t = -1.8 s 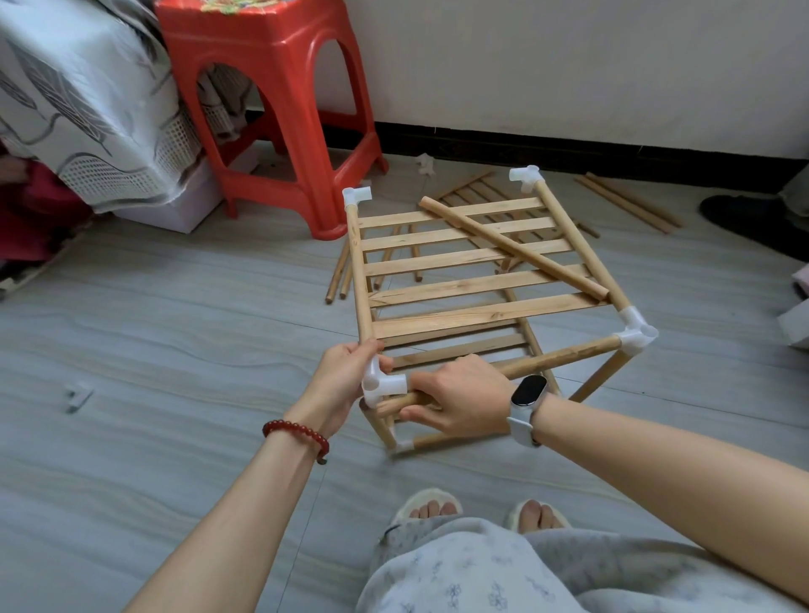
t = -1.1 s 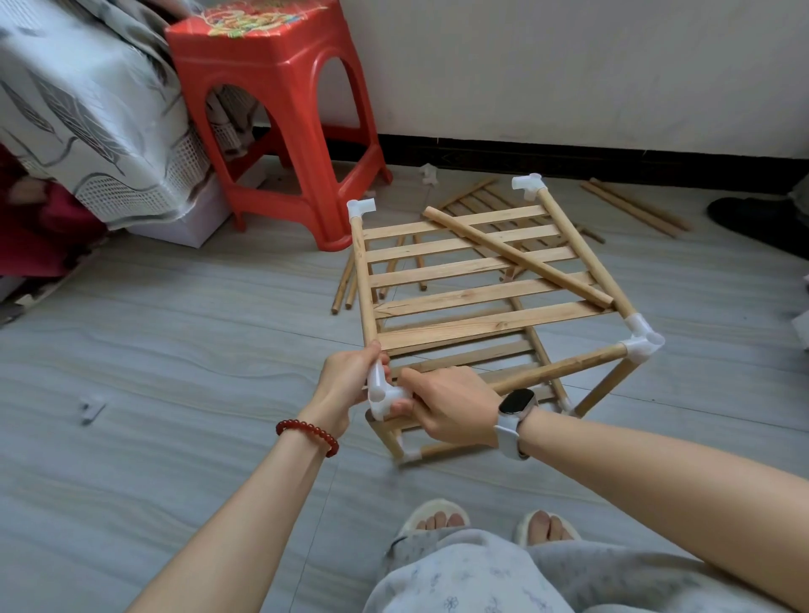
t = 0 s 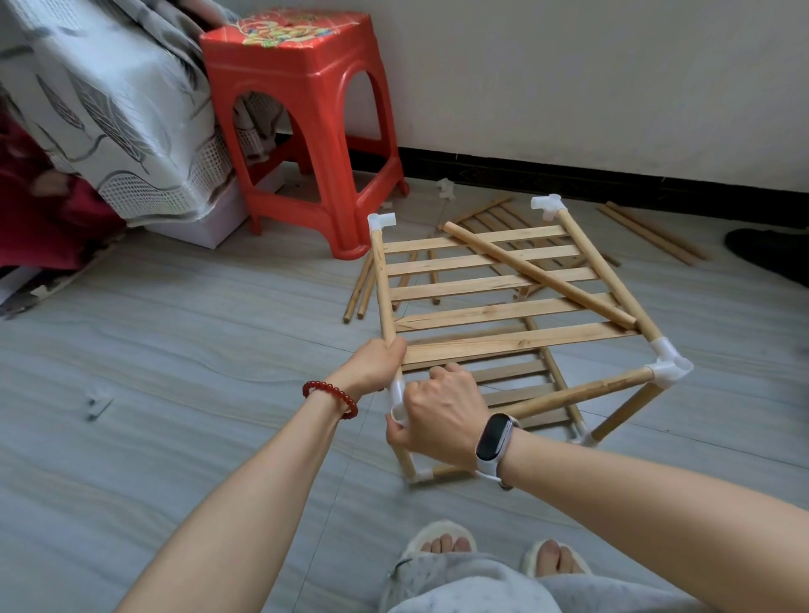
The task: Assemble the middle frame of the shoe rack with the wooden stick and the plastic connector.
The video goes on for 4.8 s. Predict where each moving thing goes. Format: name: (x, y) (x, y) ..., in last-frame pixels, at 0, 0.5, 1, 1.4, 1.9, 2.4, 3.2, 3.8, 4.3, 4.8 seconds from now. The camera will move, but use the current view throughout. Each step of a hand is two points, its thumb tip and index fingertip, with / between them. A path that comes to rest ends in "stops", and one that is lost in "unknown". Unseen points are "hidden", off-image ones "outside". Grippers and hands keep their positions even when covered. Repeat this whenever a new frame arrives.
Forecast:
round wooden stick: (546, 401) (542, 391) (546, 396) (539, 399) (527, 397) (530, 399) (540, 398) (553, 401) (540, 396) (540, 396)
white plastic corner connector: (399, 402) (414, 380) (429, 395) (395, 401) (375, 420) (375, 417) (391, 421) (420, 428) (405, 426) (393, 419)
left hand: (401, 337)/(397, 363) (397, 333)/(402, 366) (405, 405)/(424, 356) (398, 405)/(401, 388) (375, 424)/(381, 398) (384, 421)/(379, 378) (382, 378)/(396, 376) (397, 363)/(399, 345) (403, 370)/(409, 368) (405, 346)/(411, 361)
right hand: (391, 410)/(424, 415) (393, 401)/(431, 392) (416, 411)/(432, 410) (416, 430)/(414, 392) (418, 413)/(434, 405) (421, 414)/(432, 406) (428, 418)/(443, 406) (437, 410)/(455, 413) (586, 321)/(567, 322) (666, 321)/(637, 338)

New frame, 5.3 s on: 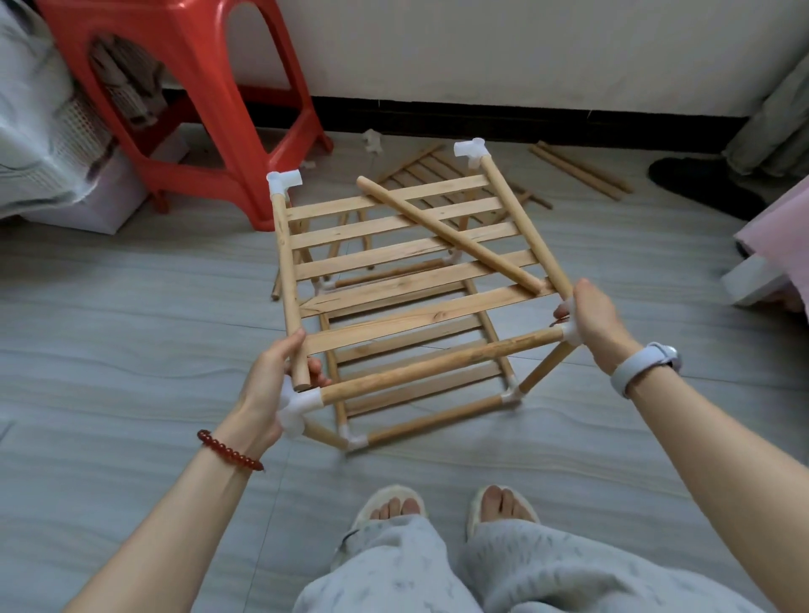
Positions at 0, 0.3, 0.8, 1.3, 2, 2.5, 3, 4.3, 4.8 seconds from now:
wooden slatted shoe rack frame: (420, 288) (415, 291) (406, 285) (400, 285) (402, 292) (409, 295) (403, 295) (416, 301) (413, 299)
round wooden stick: (445, 363) (445, 363) (426, 361) (423, 359) (434, 371) (448, 383) (494, 347) (564, 286) (555, 281)
white plastic corner connector: (297, 406) (290, 404) (286, 400) (294, 392) (307, 409) (312, 425) (383, 439) (552, 389) (550, 391)
left hand: (306, 328)/(314, 345) (289, 330)/(308, 348) (301, 331)/(309, 364) (283, 329)/(313, 355) (292, 382)/(331, 393) (304, 410)/(328, 406) (334, 363)/(342, 335) (555, 404)/(527, 380) (557, 396)/(517, 396)
right hand: (579, 281)/(555, 304) (441, 292)/(436, 295) (282, 417)/(304, 384) (296, 403)/(319, 383) (304, 425)/(330, 405) (317, 434)/(340, 410) (383, 454)/(419, 419) (549, 377)/(538, 377) (546, 340)/(535, 339)

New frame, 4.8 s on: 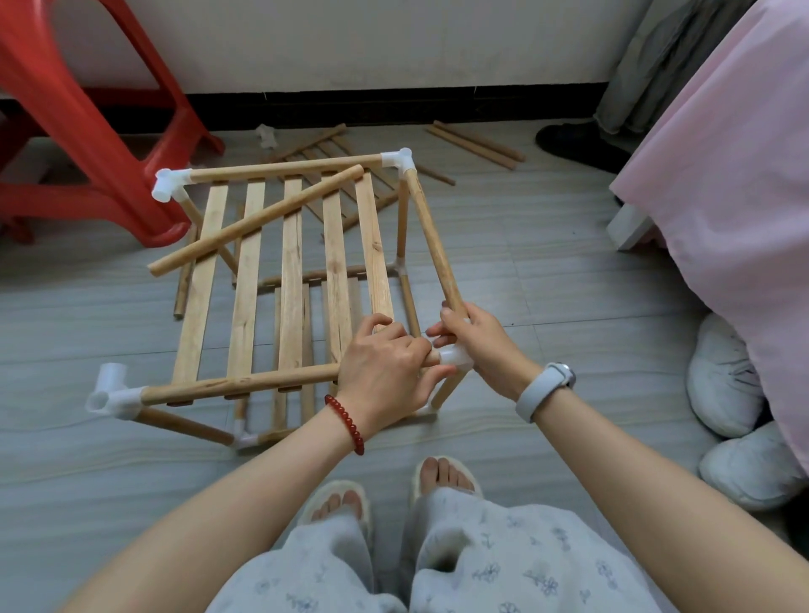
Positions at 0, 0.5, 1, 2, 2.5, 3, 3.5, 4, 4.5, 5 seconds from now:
wooden slatted shoe rack frame: (301, 291) (297, 289) (295, 281) (294, 276) (293, 273) (293, 274) (299, 273) (297, 272) (294, 272) (300, 292)
round wooden stick: (435, 250) (436, 251) (436, 251) (437, 255) (433, 248) (432, 243) (436, 248) (433, 245) (431, 240) (316, 116)
white plastic corner connector: (453, 356) (445, 359) (441, 360) (436, 364) (437, 357) (441, 352) (439, 357) (442, 350) (434, 355) (396, 96)
left hand: (452, 359)/(418, 368) (444, 357)/(414, 365) (445, 365)/(414, 357) (382, 361)/(351, 358) (385, 358)/(351, 358) (440, 374)/(392, 357) (439, 355)/(399, 361) (400, 367)/(368, 325) (369, 358)/(344, 356) (398, 316)/(387, 298)
right hand: (440, 309)/(433, 309) (447, 302)/(440, 318) (438, 304)/(432, 321) (427, 311)/(426, 319) (427, 302)/(424, 310) (450, 318)/(419, 326) (447, 318)/(433, 344) (456, 298)/(447, 284) (442, 283)/(432, 280) (400, 309)/(392, 300)

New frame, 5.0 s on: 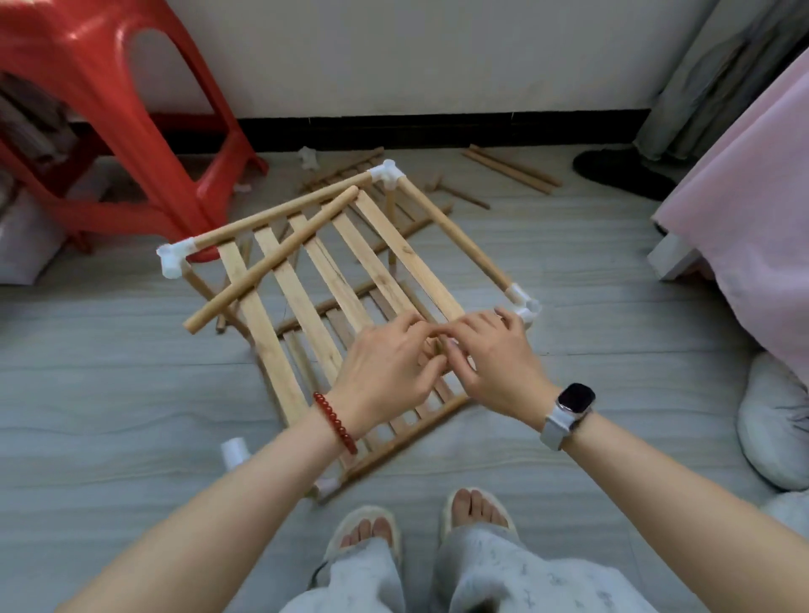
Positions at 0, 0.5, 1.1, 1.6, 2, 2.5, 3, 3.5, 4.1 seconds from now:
wooden slatted shoe rack frame: (351, 322) (362, 318) (400, 327) (419, 284) (416, 257) (414, 264) (418, 258) (416, 265) (415, 267)
round wooden stick: (272, 259) (280, 269) (306, 324) (322, 252) (366, 222) (472, 308) (482, 337) (448, 347) (449, 350)
left hand: (445, 349)/(433, 329) (294, 304)/(276, 278) (323, 319)/(325, 286) (333, 248)/(332, 225) (377, 249)/(367, 228) (343, 321)/(318, 301) (335, 321)/(326, 306) (293, 307)/(308, 309) (343, 318)/(340, 295)
right hand: (446, 341)/(436, 331) (507, 279)/(490, 264) (466, 296)/(453, 265) (484, 245)/(474, 221) (426, 199)/(431, 196) (415, 285)/(425, 294) (432, 351)/(439, 348) (368, 357)/(385, 355) (457, 309)/(452, 299)

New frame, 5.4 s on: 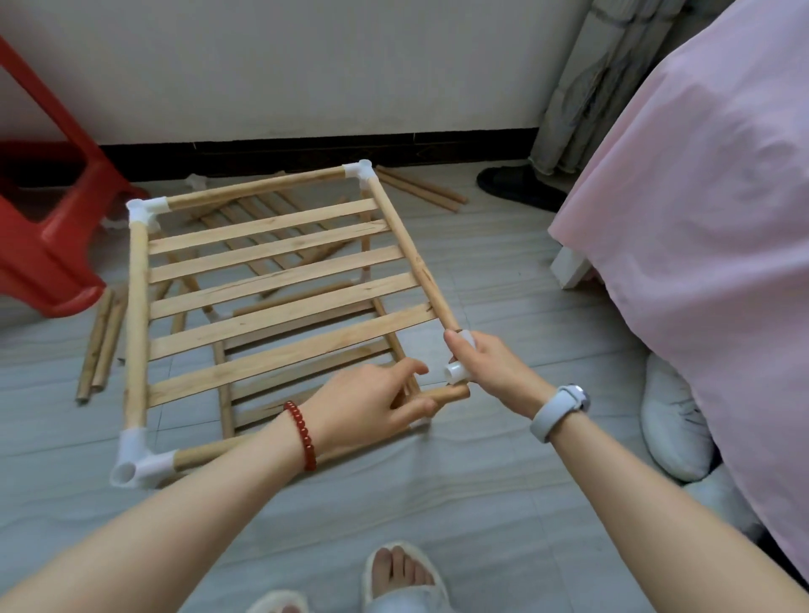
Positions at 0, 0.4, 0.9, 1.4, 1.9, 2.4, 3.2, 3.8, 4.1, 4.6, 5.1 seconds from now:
wooden slatted shoe rack frame: (291, 316) (287, 317) (285, 319) (283, 320) (251, 315) (249, 321) (245, 319) (265, 334) (288, 349) stops
round wooden stick: (326, 425) (321, 429) (317, 421) (305, 427) (197, 434) (198, 433) (194, 428) (245, 440) (305, 457) (327, 452) (332, 444)
left hand: (436, 397)/(430, 372) (424, 400)/(422, 396) (423, 386)/(419, 383) (415, 396)/(400, 400) (327, 452)/(305, 445) (374, 469)/(339, 450) (379, 446)/(347, 415) (309, 468)/(301, 409) (250, 519)/(224, 411) (169, 560)/(123, 407) (167, 526)/(151, 415)
right hand: (442, 327)/(454, 353) (448, 331)/(452, 355) (454, 326)/(454, 360) (469, 322)/(442, 354) (376, 349)/(371, 376) (356, 366)/(366, 373) (347, 367)/(360, 380) (396, 342)/(402, 362) (399, 343)/(408, 311) (193, 534)/(181, 408) (209, 494)/(181, 407)

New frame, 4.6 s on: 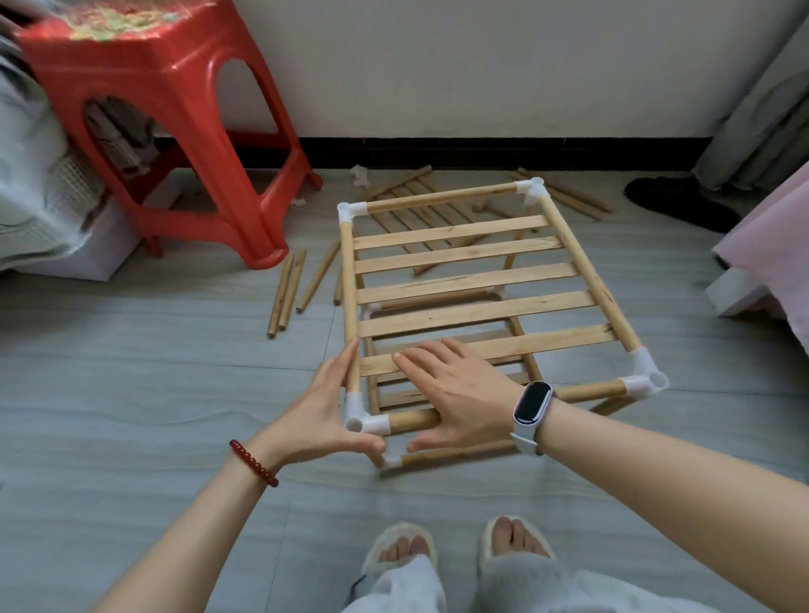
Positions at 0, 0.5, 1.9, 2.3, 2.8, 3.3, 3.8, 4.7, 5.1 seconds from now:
wooden slatted shoe rack frame: (478, 313) (469, 314) (459, 306) (454, 307) (453, 307) (453, 308) (461, 310) (481, 314) (514, 318)
round wooden stick: (508, 404) (508, 400) (438, 394) (435, 392) (440, 386) (452, 388) (470, 387) (593, 360) (669, 315)
left hand: (391, 451)/(362, 334) (381, 429)/(368, 346) (531, 413)/(523, 332) (526, 400)/(515, 343) (541, 395)/(523, 333) (456, 394)/(439, 316) (426, 404)/(415, 353) (398, 331)/(392, 308) (481, 386)/(488, 366)
right hand: (402, 439)/(393, 346) (403, 416)/(386, 346) (562, 440)/(549, 332) (554, 409)/(558, 351) (549, 410)/(548, 323) (503, 409)/(508, 322) (521, 384)/(514, 338) (431, 413)/(439, 352) (573, 406)/(540, 362)

